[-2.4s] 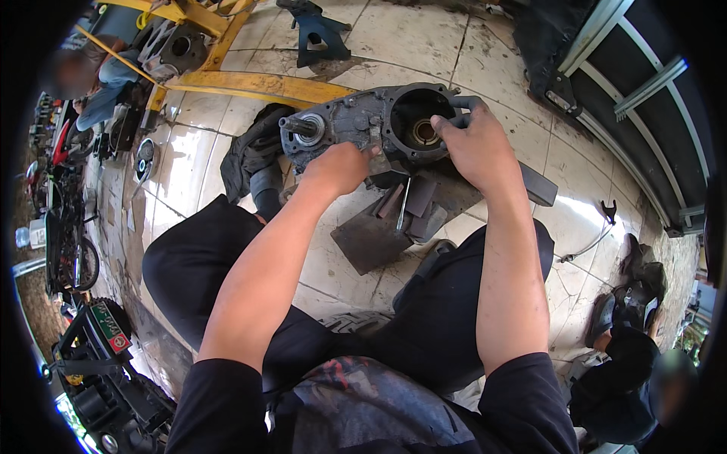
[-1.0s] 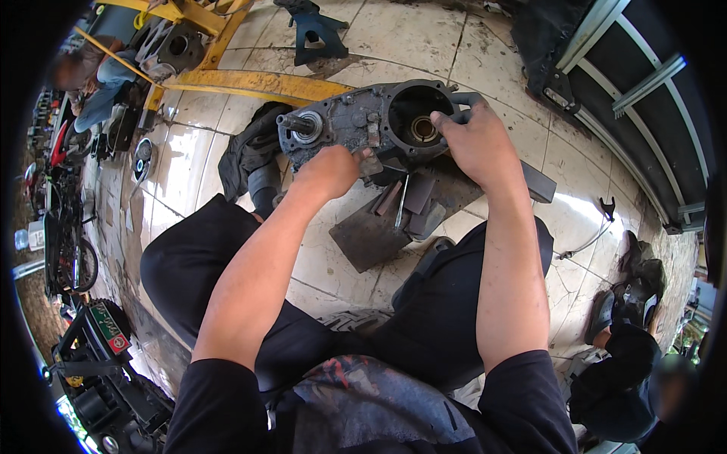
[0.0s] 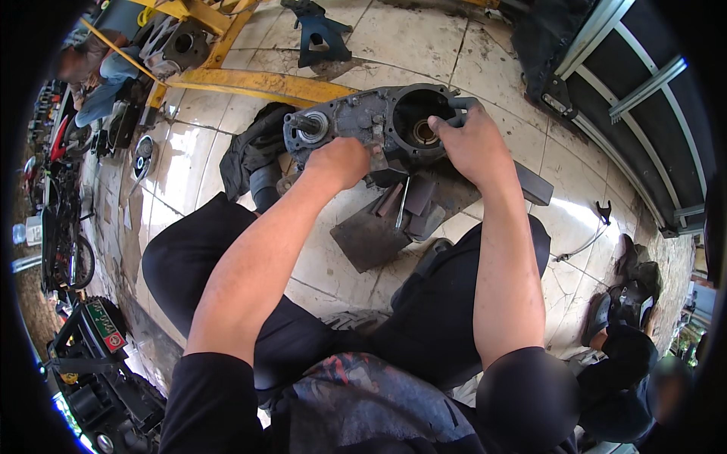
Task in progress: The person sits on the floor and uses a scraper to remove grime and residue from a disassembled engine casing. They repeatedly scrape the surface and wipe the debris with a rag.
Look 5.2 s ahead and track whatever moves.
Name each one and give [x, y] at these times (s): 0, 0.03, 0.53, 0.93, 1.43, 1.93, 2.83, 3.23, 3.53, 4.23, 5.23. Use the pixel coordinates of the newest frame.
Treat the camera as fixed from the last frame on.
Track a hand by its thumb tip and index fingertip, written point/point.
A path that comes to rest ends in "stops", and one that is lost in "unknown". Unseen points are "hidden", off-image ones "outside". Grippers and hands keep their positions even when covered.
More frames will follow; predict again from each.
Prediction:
flat, grimy brush-like scraper: [369, 160] [370, 160] [368, 166] [377, 168] [383, 164] [396, 164] [399, 166] [396, 166] [383, 171] [385, 159] [386, 158]
left hand: [370, 151]/[351, 160] [371, 151]/[351, 160] [371, 147]/[357, 173] [381, 144]/[380, 170] [382, 137]/[390, 158] [389, 134]/[402, 154] [285, 125]/[268, 118] [264, 111]/[255, 108] [259, 110]/[249, 109] [266, 112]/[257, 101] [262, 116]/[254, 101]
right hand: [436, 120]/[458, 115] [436, 120]/[458, 115] [440, 121]/[462, 117] [436, 124]/[458, 117] [434, 127]/[456, 121] [394, 184]/[424, 162] [401, 187]/[407, 180] [392, 189]/[399, 176] [375, 192]/[384, 163] [379, 176]/[386, 155] [382, 174]/[390, 164]

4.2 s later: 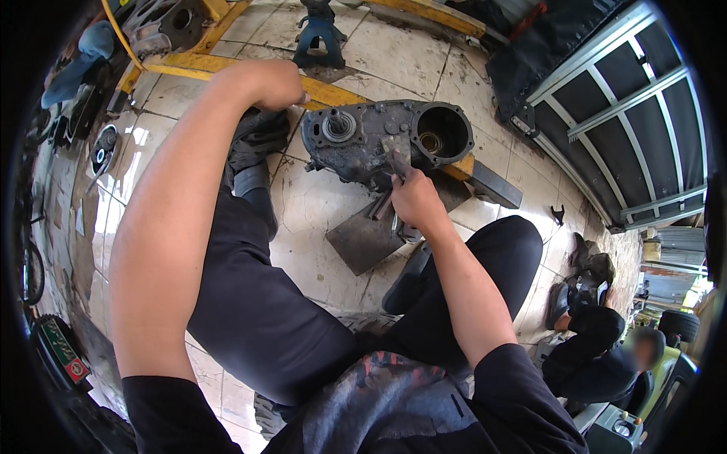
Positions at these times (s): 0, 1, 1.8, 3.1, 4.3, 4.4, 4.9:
left hand: [305, 102]/[286, 90] [297, 106]/[280, 91] [293, 108]/[276, 93] [288, 108]/[270, 96] [291, 106]/[271, 91] stops
right hand: [398, 179]/[400, 161] [399, 178]/[401, 170] [395, 184]/[398, 176] [397, 176]/[401, 172] [406, 169]/[410, 172] [403, 171]/[406, 174] [402, 176]/[401, 173]

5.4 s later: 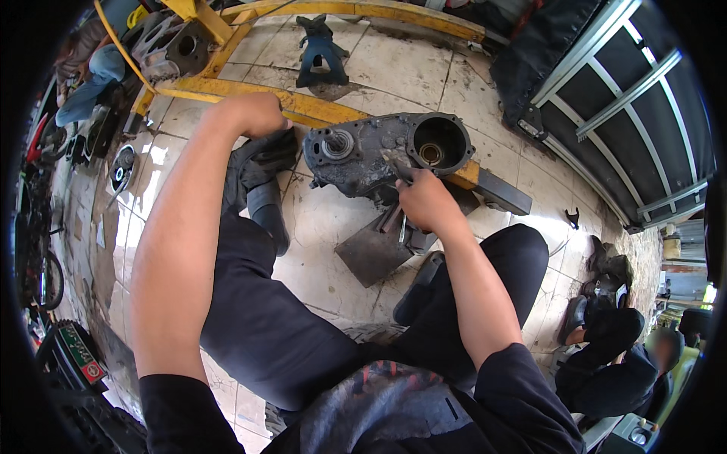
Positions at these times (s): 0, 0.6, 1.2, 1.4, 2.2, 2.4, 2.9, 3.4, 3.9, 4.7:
flat, grimy brush-like scraper: [403, 171] [406, 167] [402, 170] [403, 177] [412, 165] [435, 159] [424, 161] [412, 169] [428, 162] [413, 163]
right hand: [400, 181]/[408, 186] [404, 176]/[411, 178] [397, 182]/[404, 186] [398, 186]/[406, 190] [410, 176]/[417, 176] [434, 168]/[438, 168] [429, 181]/[428, 179] [413, 190]/[413, 183] [428, 181]/[450, 143] [414, 184]/[421, 155]

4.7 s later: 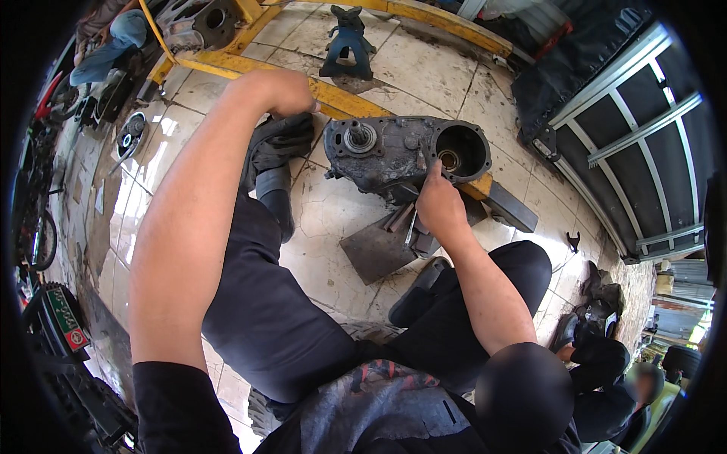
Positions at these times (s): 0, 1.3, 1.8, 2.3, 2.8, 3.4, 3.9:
flat, grimy brush-like scraper: [432, 169] [436, 168] [460, 177] [443, 167] [437, 164] [437, 167] [427, 167]
right hand: [430, 190]/[440, 162] [436, 189]/[446, 163] [453, 186]/[464, 179] [447, 178]/[454, 163] [433, 185]/[451, 162] [438, 192]/[451, 164] [426, 184]/[440, 159]

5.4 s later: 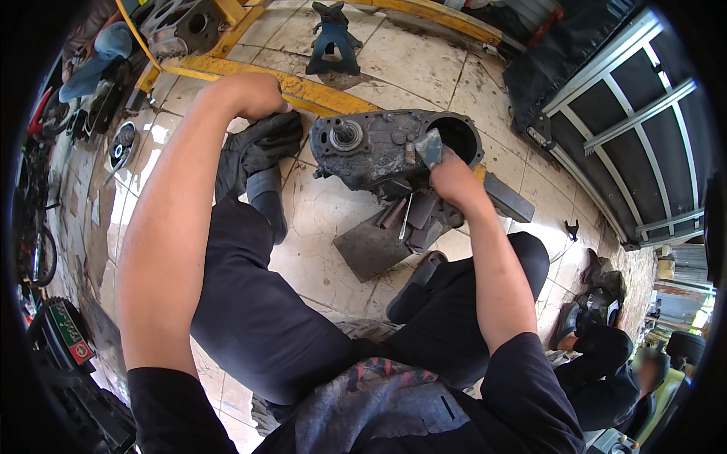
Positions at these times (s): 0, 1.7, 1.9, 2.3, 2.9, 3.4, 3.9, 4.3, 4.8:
flat, grimy brush-like scraper: [435, 160] [421, 172] [412, 162] [408, 163] [437, 203] [417, 198] [409, 201] [409, 193] [408, 185]
left hand: [284, 111]/[269, 98] [289, 110]/[272, 105] [286, 118]/[272, 111] [355, 131]/[341, 102] [364, 114]/[343, 118] [348, 112]/[342, 117] [343, 112]/[339, 116] [341, 117]/[336, 119] [338, 120]/[336, 117]
right hand: [435, 162]/[441, 153] [413, 192]/[429, 168] [406, 184]/[423, 162] [401, 174]/[419, 155] [438, 204]/[446, 202] [418, 193]/[420, 200] [411, 191]/[408, 195] [411, 189]/[406, 192] [408, 183]/[401, 193]

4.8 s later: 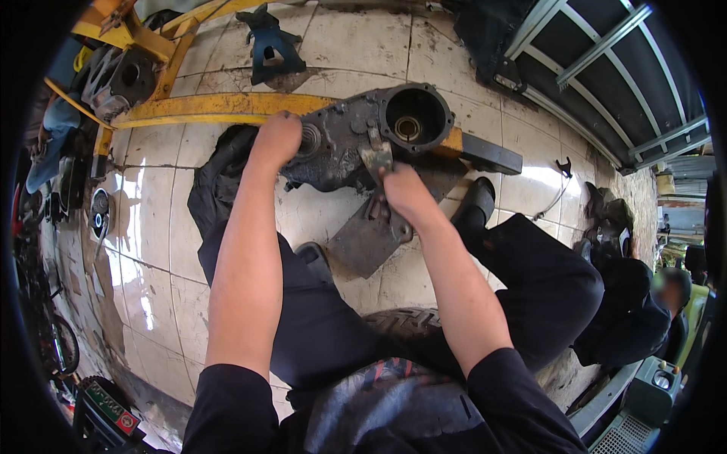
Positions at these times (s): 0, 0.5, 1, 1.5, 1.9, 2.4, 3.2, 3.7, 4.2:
flat, grimy brush-like scraper: [383, 171] [376, 176] [371, 183] [391, 197] [404, 191] [387, 177] [378, 178] [380, 168] [370, 173]
right hand: [381, 169]/[378, 181] [375, 167]/[371, 180] [370, 174]/[364, 184] [390, 188]/[381, 192] [405, 209]/[406, 181] [394, 202]/[389, 164] [383, 210]/[379, 170] [386, 195]/[380, 159] [380, 201]/[372, 163]

